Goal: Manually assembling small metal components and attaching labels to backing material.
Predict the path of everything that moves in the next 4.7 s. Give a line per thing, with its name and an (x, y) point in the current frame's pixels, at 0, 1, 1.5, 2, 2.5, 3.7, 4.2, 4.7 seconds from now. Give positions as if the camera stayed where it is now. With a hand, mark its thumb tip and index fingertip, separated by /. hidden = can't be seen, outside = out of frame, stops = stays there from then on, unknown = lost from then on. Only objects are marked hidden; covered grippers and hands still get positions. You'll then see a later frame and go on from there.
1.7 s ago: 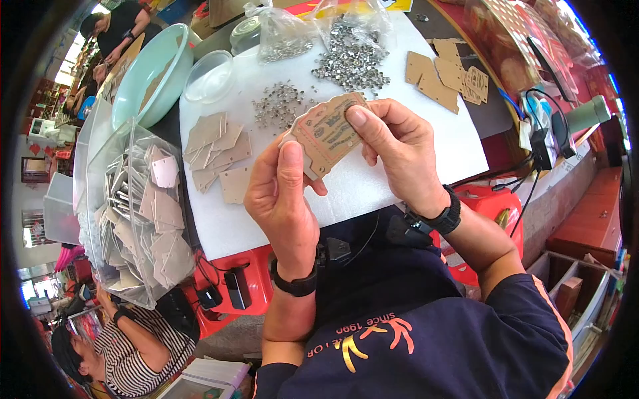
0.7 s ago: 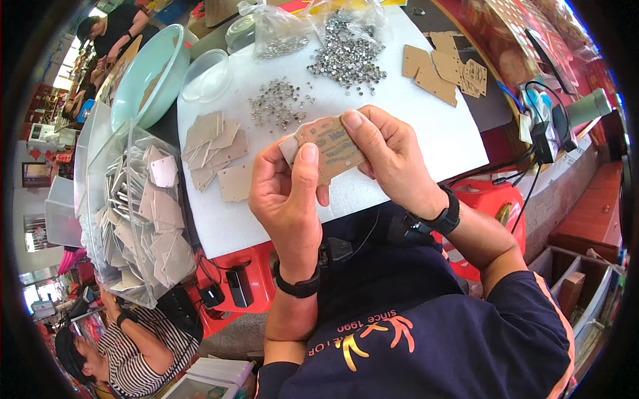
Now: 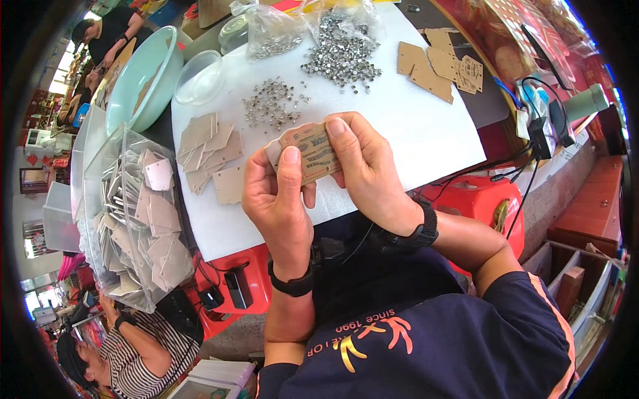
brown printed label with grey backing: (308, 154) (306, 188) (304, 189) (307, 185) (331, 179) (340, 182) stops
left hand: (286, 150)/(287, 144) (280, 181)/(283, 174) (281, 185)/(283, 176) (282, 180)/(285, 173) (305, 170)/(297, 161) (323, 172)/(311, 164) stops
right hand: (333, 124)/(318, 138) (321, 101)/(323, 98) (299, 114)/(301, 113) (303, 118)/(307, 115) (316, 149)/(320, 157) (330, 155)/(332, 162) (326, 151)/(327, 164) (330, 151)/(333, 167)

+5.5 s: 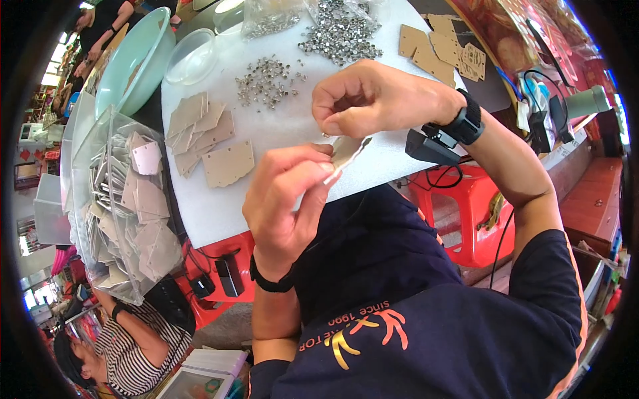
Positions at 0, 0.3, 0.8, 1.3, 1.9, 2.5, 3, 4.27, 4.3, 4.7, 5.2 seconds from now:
brown printed label with grey backing: (344, 160) (333, 165) (335, 170) (339, 174) (346, 175) (329, 153) (324, 141) (334, 136) (334, 136) (329, 142) (333, 149)
small metal rivet post: (324, 135) (350, 159) (353, 190) hidden hidden (339, 148) hidden hidden hidden hidden hidden
left hand: (334, 171)/(324, 163) (340, 185)/(335, 184) (337, 193)/(329, 198) (343, 190)/(335, 192) (340, 179)/(330, 175) (333, 155)/(308, 138) (326, 135)/(301, 117) (319, 139)/(312, 133) (318, 139)/(312, 133) (315, 133)/(306, 124) (318, 132)/(309, 119)
right hand: (333, 130)/(336, 132) (358, 147)/(361, 142) (365, 178)/(371, 167) (364, 173)/(369, 171) (372, 184)/(366, 167) (353, 153)/(349, 146) (338, 128)/(330, 126) (326, 125)/(330, 134) (326, 126)/(330, 134) (320, 115)/(324, 126) (320, 114)/(329, 135)

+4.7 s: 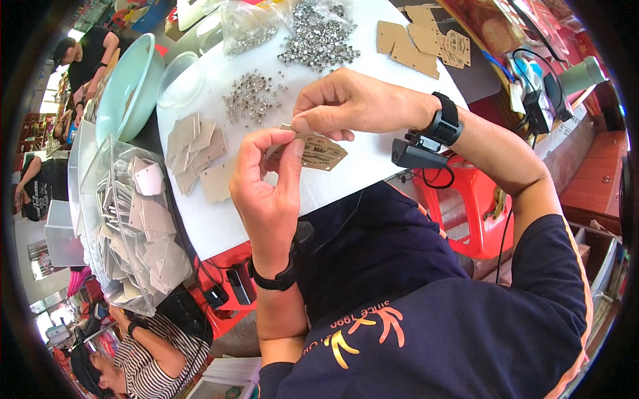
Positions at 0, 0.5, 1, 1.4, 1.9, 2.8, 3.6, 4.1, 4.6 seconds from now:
brown printed label with grey backing: (312, 151) (315, 158) (314, 152) (319, 153) (333, 162) (324, 150) (322, 149) (312, 149) (310, 149)
left hand: (297, 144)/(287, 137) (299, 143)/(288, 131) (296, 138)/(282, 125) (300, 141)/(300, 133) (315, 154)/(316, 148) (301, 150)/(303, 145) (293, 143)/(297, 139) (295, 139)/(297, 136) (297, 140)/(296, 136)
right hand: (298, 127)/(306, 136) (297, 126)/(311, 144) (311, 140)/(304, 133) (314, 130)/(310, 124) (334, 147)/(347, 138) (338, 100)/(347, 103) (332, 72)/(332, 66) (314, 133)/(313, 125) (312, 134)/(312, 126)

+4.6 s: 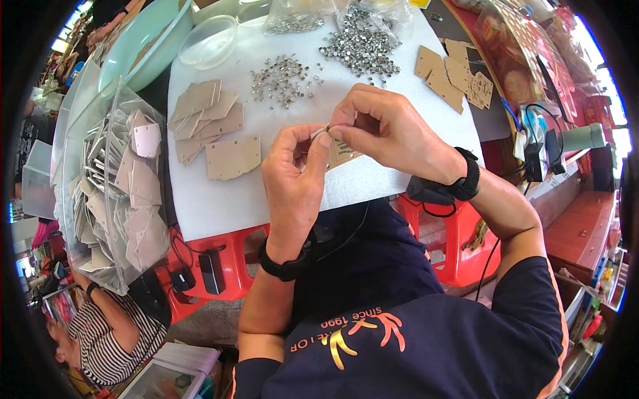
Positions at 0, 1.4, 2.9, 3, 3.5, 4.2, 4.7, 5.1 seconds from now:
brown printed label with grey backing: (335, 149) (346, 146) (285, 176) (290, 175) (292, 174) (291, 174) (287, 172) (295, 165)
round silver rivet cap: (327, 128) (325, 130) (266, 160) (273, 158) (276, 156) (273, 156) (269, 153) (277, 146)
left hand: (326, 136)/(322, 132) (318, 136)/(314, 132) (284, 172)/(278, 155) (292, 172)/(288, 157) (295, 171)/(294, 156) (295, 169)/(293, 156) (290, 167)/(286, 151) (297, 163)/(292, 146)
right hand: (343, 134)/(344, 126) (348, 130)/(342, 124) (325, 92)/(326, 94) (331, 70)/(337, 72) (318, 77)/(317, 74) (333, 79)/(331, 73) (351, 107)/(349, 105) (349, 107)/(351, 104)

